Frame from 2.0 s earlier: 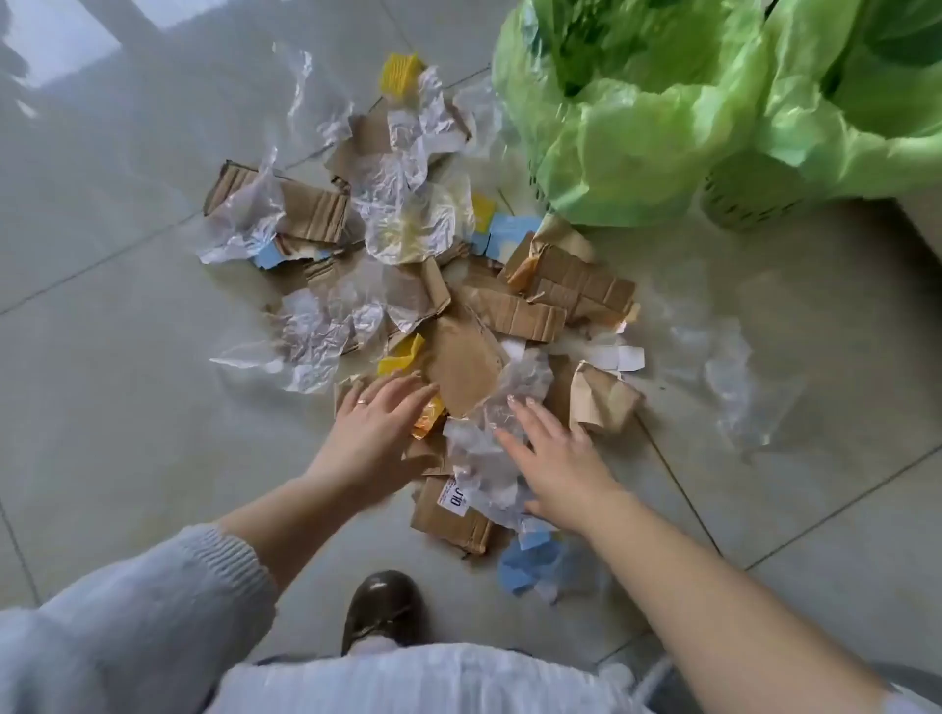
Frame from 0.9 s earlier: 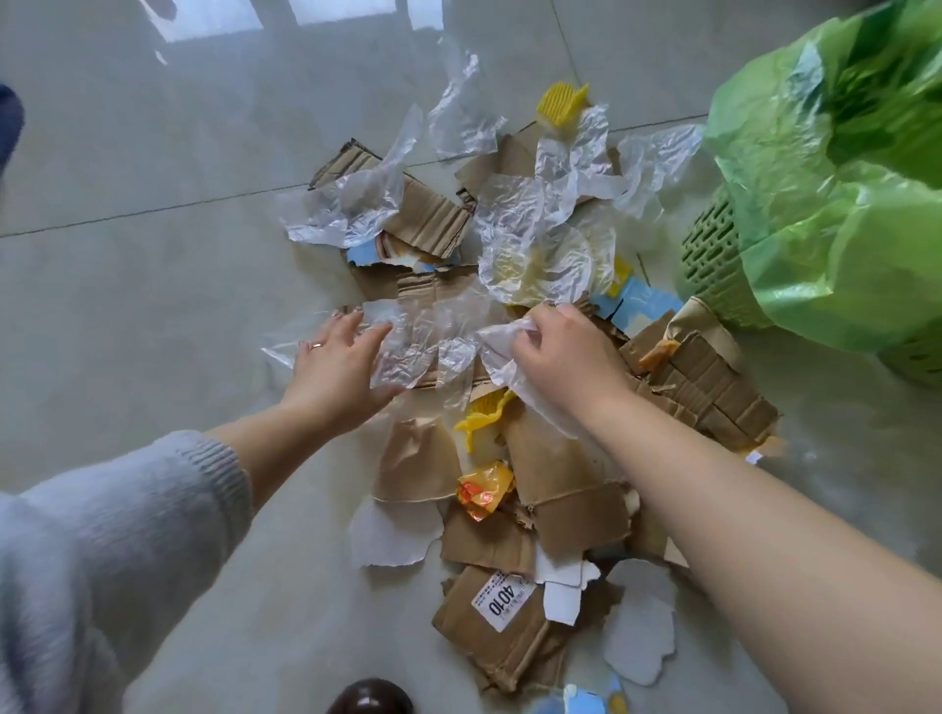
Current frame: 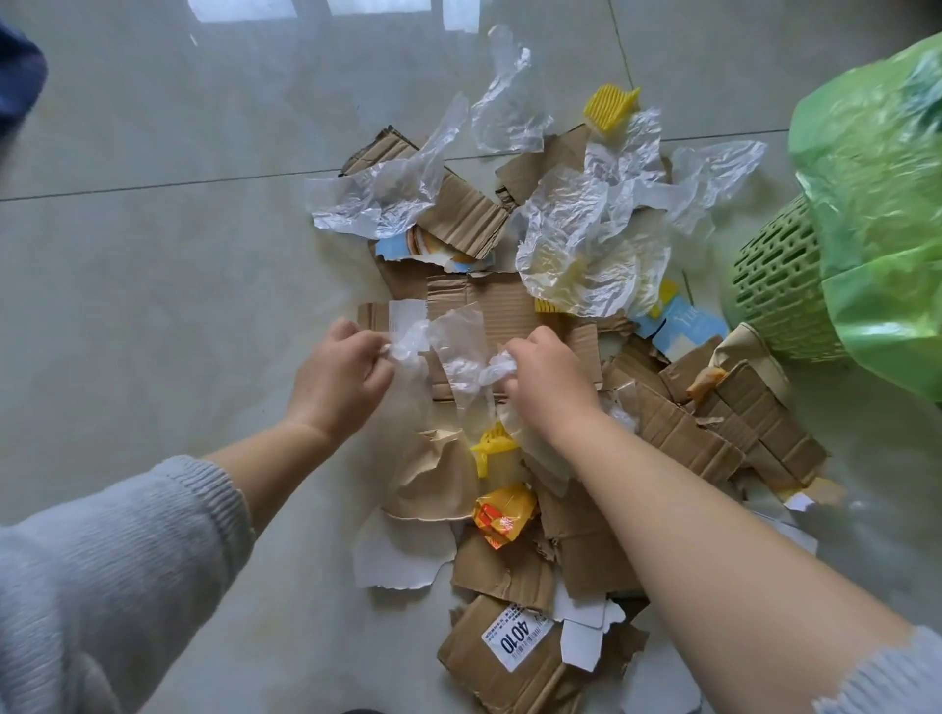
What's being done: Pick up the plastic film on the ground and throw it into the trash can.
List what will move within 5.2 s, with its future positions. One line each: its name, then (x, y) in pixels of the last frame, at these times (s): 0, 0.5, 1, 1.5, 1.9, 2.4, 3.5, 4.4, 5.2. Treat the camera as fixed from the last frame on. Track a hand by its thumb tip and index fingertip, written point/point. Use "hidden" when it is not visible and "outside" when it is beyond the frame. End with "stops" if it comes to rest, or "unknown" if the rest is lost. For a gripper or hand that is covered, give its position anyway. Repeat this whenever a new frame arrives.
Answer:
translucent plastic film: (518, 412) (560, 448) (713, 538) hidden hidden outside outside stops
clear crinkled plastic film: (434, 353) (468, 383) (449, 297) hidden hidden hidden hidden hidden hidden
left hand: (381, 352)/(389, 347) (452, 394)/(479, 371) (549, 319)/(538, 321) unknown
right hand: (511, 370)/(512, 365) (554, 374)/(556, 379) (688, 338)/(715, 424) unknown

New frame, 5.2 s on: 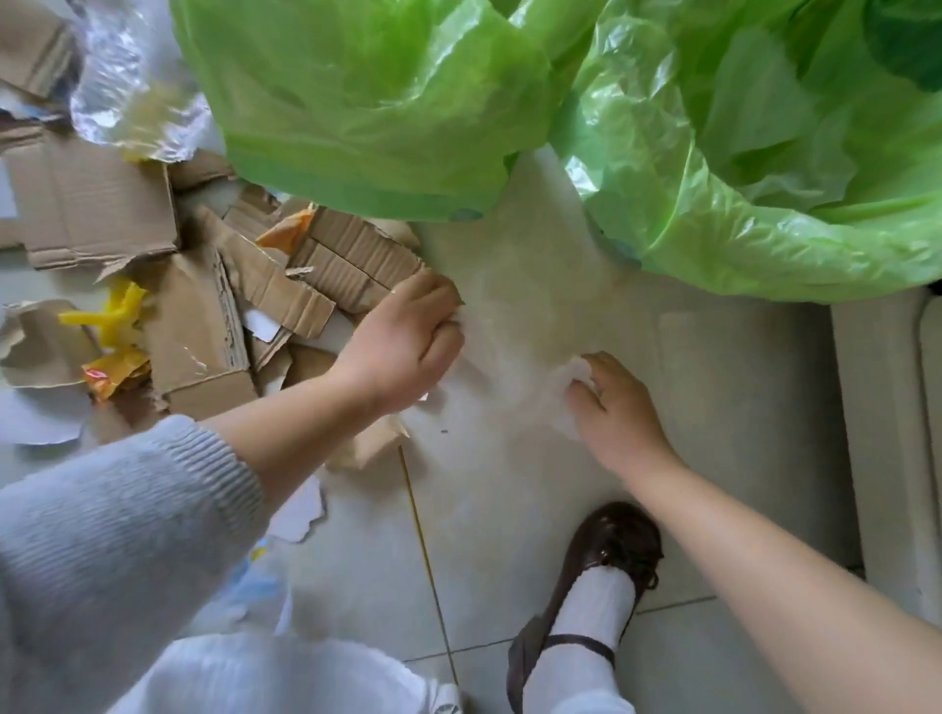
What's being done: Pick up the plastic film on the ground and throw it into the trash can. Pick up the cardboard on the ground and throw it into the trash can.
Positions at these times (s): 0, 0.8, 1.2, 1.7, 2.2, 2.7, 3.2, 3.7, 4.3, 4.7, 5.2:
thin whitish plastic film: hidden (172, 544) (147, 542) (112, 538) hidden hidden outside (885, 5) hidden hidden hidden
thin whitish plastic film: (567, 392) (380, 392) (368, 396) (413, 391) (427, 316) outside outside (873, 20) hidden hidden hidden
rounded white card scrap: (297, 508) (297, 508) (297, 508) (244, 469) outside outside outside outside hidden hidden hidden
white card strip: hidden hidden hidden hidden (310, 313) outside outside outside hidden hidden hidden
folded brown paper with cardboard scraps: (368, 439) (368, 439) (368, 439) (360, 361) (433, 376) (433, 376) (433, 376) (433, 376) (433, 376) (414, 389) (328, 361)
left hand: (456, 315)/(454, 320) (233, 505)/(230, 467) (270, 507)/(284, 431) (224, 464)/(190, 480) outside outside outside outside outside (258, 346)/(268, 329) (186, 348)/(143, 322)
right hand: (565, 378)/(554, 369) (404, 387)/(356, 366) (395, 379)/(361, 362) (403, 412)/(428, 398) (360, 340)/(371, 308) outside outside outside outside (440, 380)/(401, 348) (316, 375)/(338, 334)

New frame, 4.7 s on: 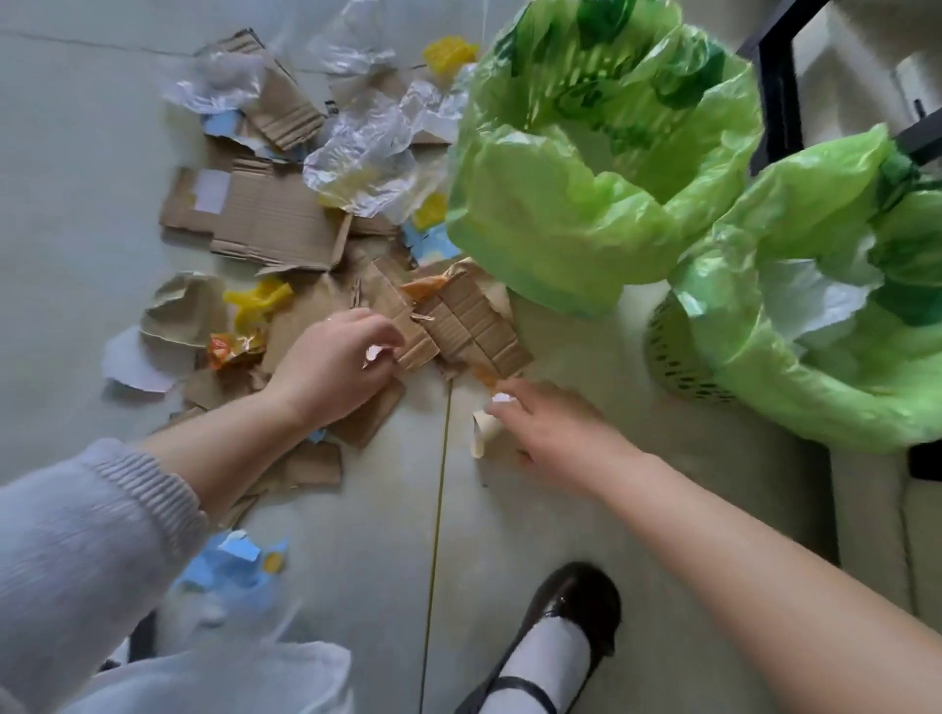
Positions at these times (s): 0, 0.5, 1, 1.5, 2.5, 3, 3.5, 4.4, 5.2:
folded brown paper with cardboard scraps: (493, 430) (429, 388) (384, 351) (468, 337) (450, 345) (535, 324) (900, 185) (690, 148) (645, 165)
flattened brown cardboard box: (309, 317) (309, 317) (289, 331) (290, 330) (291, 326) (217, 258) (587, 3) (613, 104) (591, 118)
left hand: (391, 356)/(402, 346) (314, 345)/(288, 315) (329, 342)/(259, 304) (304, 320)/(305, 325) (282, 312)/(267, 310) (204, 214)/(188, 204) (533, 7)/outside (617, 72)/(610, 11) (548, 52)/(569, 16)
right hand: (517, 429)/(489, 395) (414, 396)/(439, 371) (370, 356)/(398, 327) (453, 365)/(475, 339) (445, 376)/(460, 353) (508, 401)/(567, 307) (851, 266)/outside (719, 131)/(713, 95) (658, 64)/(661, 34)

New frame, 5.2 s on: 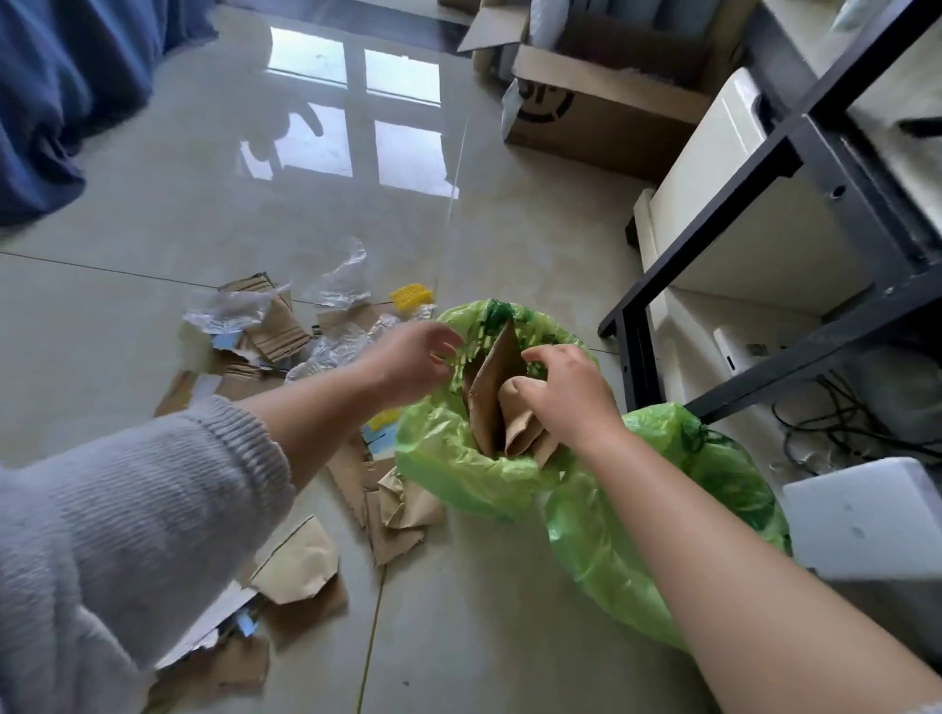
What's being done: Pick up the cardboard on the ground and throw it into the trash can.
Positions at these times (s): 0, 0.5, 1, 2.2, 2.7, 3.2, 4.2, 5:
stack of corrugated cardboard pieces: (361, 493) (361, 493) (361, 493) (289, 492) (263, 472) (202, 415) (134, 392) (162, 402)
crumpled brown paper with blue card: (408, 498) (408, 498) (408, 498) (371, 479) (359, 474) (306, 443) (302, 479) (275, 547)
left hand: (448, 366)/(463, 342) (199, 532)/(214, 505) (323, 516)/(319, 495) (288, 480)/(281, 475) (256, 459)/(262, 450) (203, 406)/(199, 409) (106, 388)/(105, 386) (134, 396)/(130, 392)
right hand: (518, 373)/(524, 349) (344, 578)/(351, 538) (403, 547)/(417, 523) (378, 476)/(391, 477) (354, 465)/(378, 457) (302, 434)/(307, 431) (298, 469)/(311, 454) (261, 534)/(280, 522)

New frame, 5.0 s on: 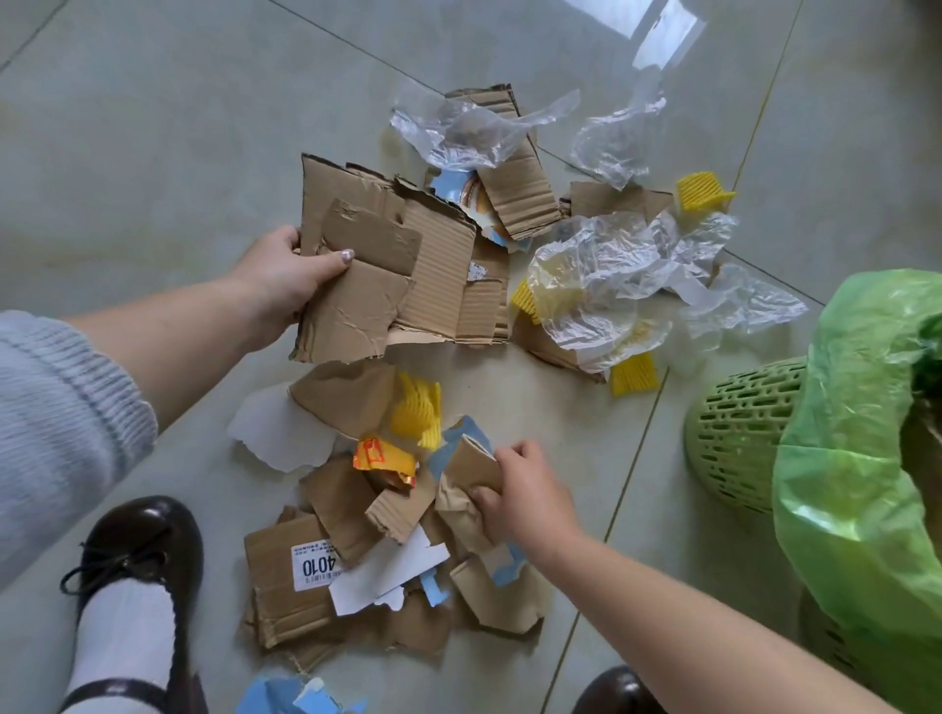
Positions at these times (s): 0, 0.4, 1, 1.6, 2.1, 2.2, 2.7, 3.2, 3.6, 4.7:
stack of corrugated cardboard pieces: (383, 265) (387, 251) outside outside outside outside outside stops
crumpled brown paper with blue card: (474, 493) (521, 410) outside outside outside outside outside hidden hidden hidden
tan paper with cardboard strips: (503, 596) (503, 596) (503, 596) (503, 596) (503, 596) (503, 596) (503, 596) (503, 596) (488, 577) (479, 533)
left hand: (353, 247)/(343, 237) (351, 236)/(337, 224) outside outside outside outside outside (414, 495)/(404, 462) (358, 522)/(311, 473) (364, 501)/(357, 486)
right hand: (471, 481)/(487, 468) (517, 396)/(537, 392) outside outside outside outside outside (526, 606)/(548, 529) (478, 608)/(523, 506) (454, 546)/(486, 498)

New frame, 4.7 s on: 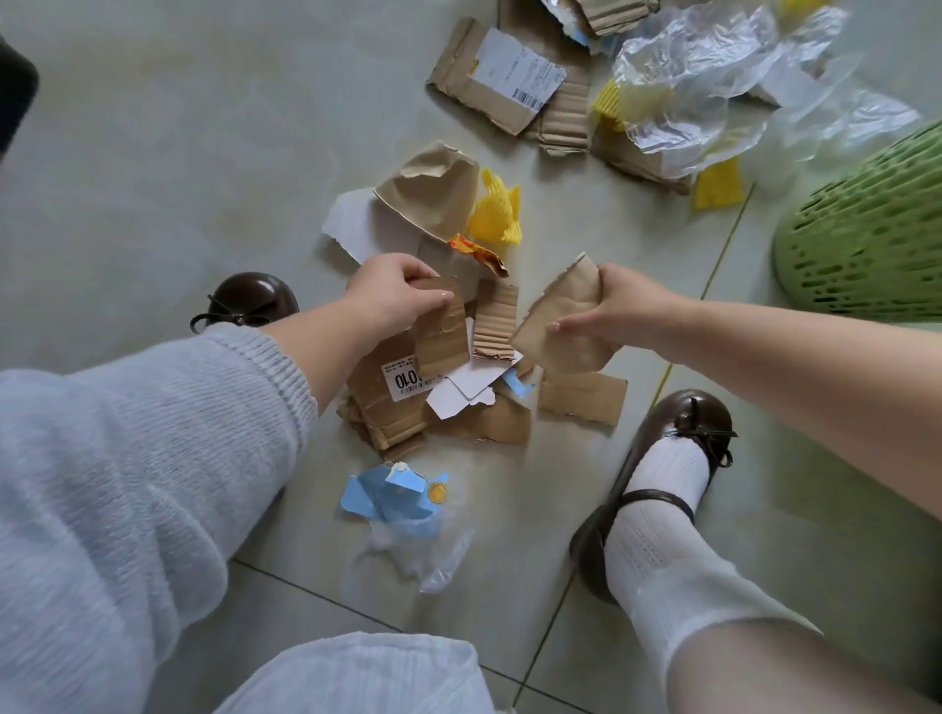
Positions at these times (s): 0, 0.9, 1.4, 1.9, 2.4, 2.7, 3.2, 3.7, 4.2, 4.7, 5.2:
cardboard with 4010 label and white scraps: (397, 390) (397, 424) (391, 346) (360, 294) (360, 284) (370, 243) outside outside outside outside outside
tan paper with cardboard strips: (564, 319) (473, 352) (588, 399) (557, 372) (470, 434) (484, 392) outside outside outside outside outside
left hand: (454, 289)/(445, 281) (424, 378)/(407, 350) (382, 329)/(384, 311) (345, 281)/(341, 264) (343, 275)/(334, 257) (356, 236)/(341, 221) outside outside outside outside outside
right hand: (542, 325)/(567, 295) (464, 355)/(484, 335) (583, 406)/(586, 384) (555, 382)/(557, 348) (461, 427)/(446, 382) (516, 395)/(522, 373) outside outside outside outside outside

